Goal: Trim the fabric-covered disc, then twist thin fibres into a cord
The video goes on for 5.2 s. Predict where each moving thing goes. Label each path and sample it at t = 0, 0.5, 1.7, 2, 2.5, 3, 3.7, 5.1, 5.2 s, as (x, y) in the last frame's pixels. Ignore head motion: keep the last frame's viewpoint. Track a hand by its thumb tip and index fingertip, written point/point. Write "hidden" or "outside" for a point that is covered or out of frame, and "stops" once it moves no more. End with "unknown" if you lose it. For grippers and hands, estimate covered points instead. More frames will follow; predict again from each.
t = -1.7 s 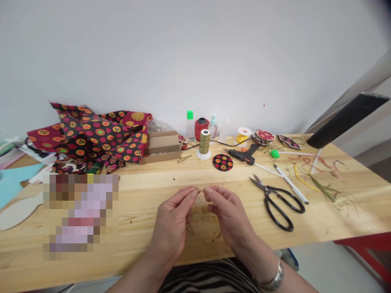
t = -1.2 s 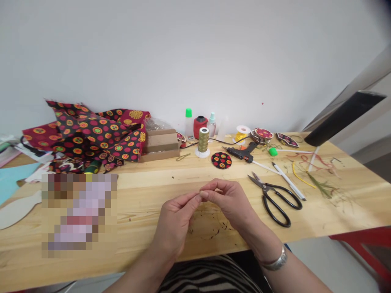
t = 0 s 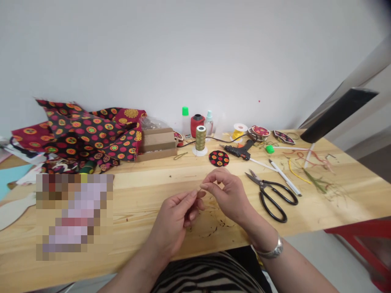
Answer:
thin gold thread strands: (200, 190) (202, 185) (191, 188) (189, 189) (189, 190) (194, 186) (208, 197) (208, 201) (208, 201)
left hand: (198, 192)/(206, 195) (200, 192)/(205, 193) (192, 186)/(190, 182) (188, 183)/(186, 177) (182, 182)/(180, 177) (176, 178)/(174, 172) (183, 176)/(189, 170) (199, 208)/(217, 199) (197, 207)/(216, 200)
right hand: (204, 183)/(206, 191) (206, 173)/(208, 180) (206, 173)/(202, 177) (192, 185)/(179, 187) (195, 193)/(197, 202) (211, 189)/(214, 197) (215, 190)/(216, 198) (212, 195)/(212, 203) (212, 196)/(211, 203)

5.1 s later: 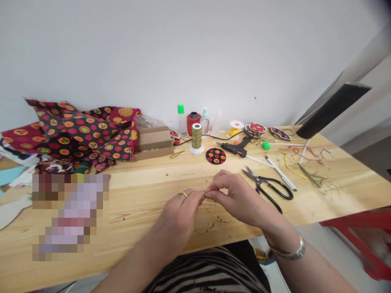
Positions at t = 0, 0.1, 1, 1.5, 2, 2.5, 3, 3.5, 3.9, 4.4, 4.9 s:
black-handled scissors: (265, 186) (265, 186) (263, 186) (263, 186) (251, 217) (222, 220) (221, 216) stops
thin gold thread strands: (204, 198) (204, 198) (195, 194) (190, 193) (189, 193) (189, 192) (191, 195) (192, 195) (192, 195) (192, 195) (188, 198)
left hand: (195, 205)/(213, 196) (193, 204)/(212, 197) (195, 194)/(198, 196) (190, 191)/(193, 190) (190, 188)/(192, 189) (190, 190)/(193, 191) (194, 194)/(200, 194) (194, 195)/(199, 192) (195, 195)/(200, 193) (195, 196)/(200, 192) (189, 188)/(192, 189)
right hand: (208, 192)/(207, 200) (207, 193)/(207, 200) (267, 188)/(266, 187) (268, 194)/(269, 191) (244, 227)/(245, 219) (212, 233)/(231, 234) (208, 228)/(226, 227) (209, 226)/(228, 228) stops

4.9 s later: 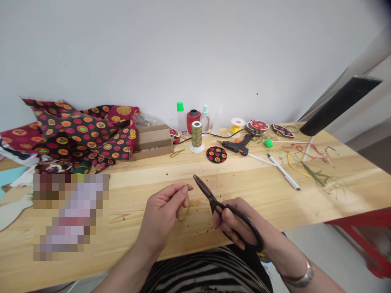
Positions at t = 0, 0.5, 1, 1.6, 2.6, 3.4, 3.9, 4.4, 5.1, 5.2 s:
black-handled scissors: (222, 215) (221, 214) (257, 186) (268, 185) stops
thin gold thread strands: (188, 199) (194, 201) (190, 198) (196, 196) (193, 192) (200, 188) (200, 191) (201, 193) stops
left hand: (189, 188)/(192, 189) (196, 196)/(202, 199) (191, 192)/(196, 194) (197, 193)/(202, 196) (195, 188)/(199, 191) (200, 191)/(201, 195) (200, 191)/(202, 198) (201, 193)/(204, 201) stops

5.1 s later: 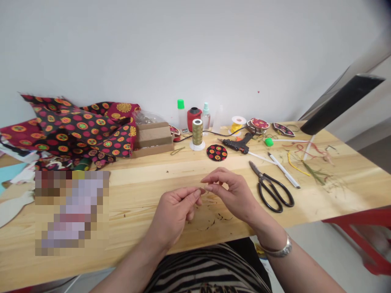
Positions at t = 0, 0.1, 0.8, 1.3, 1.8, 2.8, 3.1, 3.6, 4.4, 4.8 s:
thin gold thread strands: (202, 190) (203, 190) (204, 194) (203, 194) (204, 194) (203, 192) (203, 194) (209, 175) (199, 189) (191, 193)
left hand: (201, 191)/(205, 195) (201, 192)/(205, 198) (206, 194)/(208, 198) (206, 194)/(206, 203) (203, 191)/(207, 202) (205, 192)/(206, 199) (204, 193)/(208, 196) (199, 189)/(204, 184) (198, 186)/(203, 182) (191, 183)/(192, 180)
right hand: (207, 184)/(202, 183) (205, 187)/(201, 185) (204, 194)/(202, 193) (207, 188)/(207, 196) (208, 186)/(208, 195) (204, 191)/(204, 190) (206, 188)/(207, 193) (216, 162)/(218, 169) (201, 175)/(199, 185) (196, 174)/(183, 172)

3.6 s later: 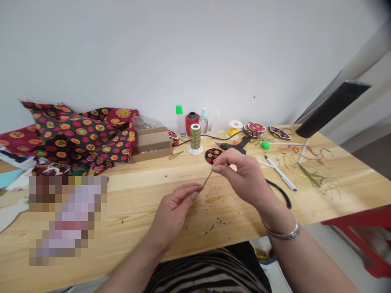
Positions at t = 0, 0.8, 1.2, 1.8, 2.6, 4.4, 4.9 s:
thin gold thread strands: (207, 179) (197, 193) (189, 197) (186, 191) (183, 183) (171, 210) (173, 194)
left hand: (197, 193)/(202, 189) (196, 191)/(201, 187) (189, 188)/(190, 185) (184, 184)/(182, 188) (173, 182)/(168, 188) (158, 206)/(153, 220) (175, 191)/(168, 196)
right hand: (213, 167)/(215, 173) (199, 179)/(197, 190) (194, 178)/(181, 177) (186, 194)/(180, 193) (193, 182)/(187, 187) (266, 108)/(235, 110) (203, 175)/(191, 173)

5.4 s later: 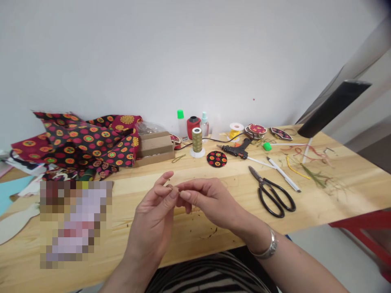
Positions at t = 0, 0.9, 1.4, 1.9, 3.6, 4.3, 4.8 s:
thin gold thread strands: (175, 190) (180, 197) (181, 195) (191, 190) hidden (202, 207) (202, 202)
left hand: (177, 189)/(173, 195) (177, 191)/(178, 193) (169, 189)/(168, 191) (164, 189)/(165, 189) (202, 188)/(213, 166) (195, 212)/(209, 193) (191, 212)/(207, 200)
right hand: (182, 194)/(169, 198) (184, 197)/(182, 212) (195, 196)/(195, 207) (216, 189)/(217, 197) (200, 203)/(193, 212) (207, 199)/(199, 211) (207, 198)/(209, 207)

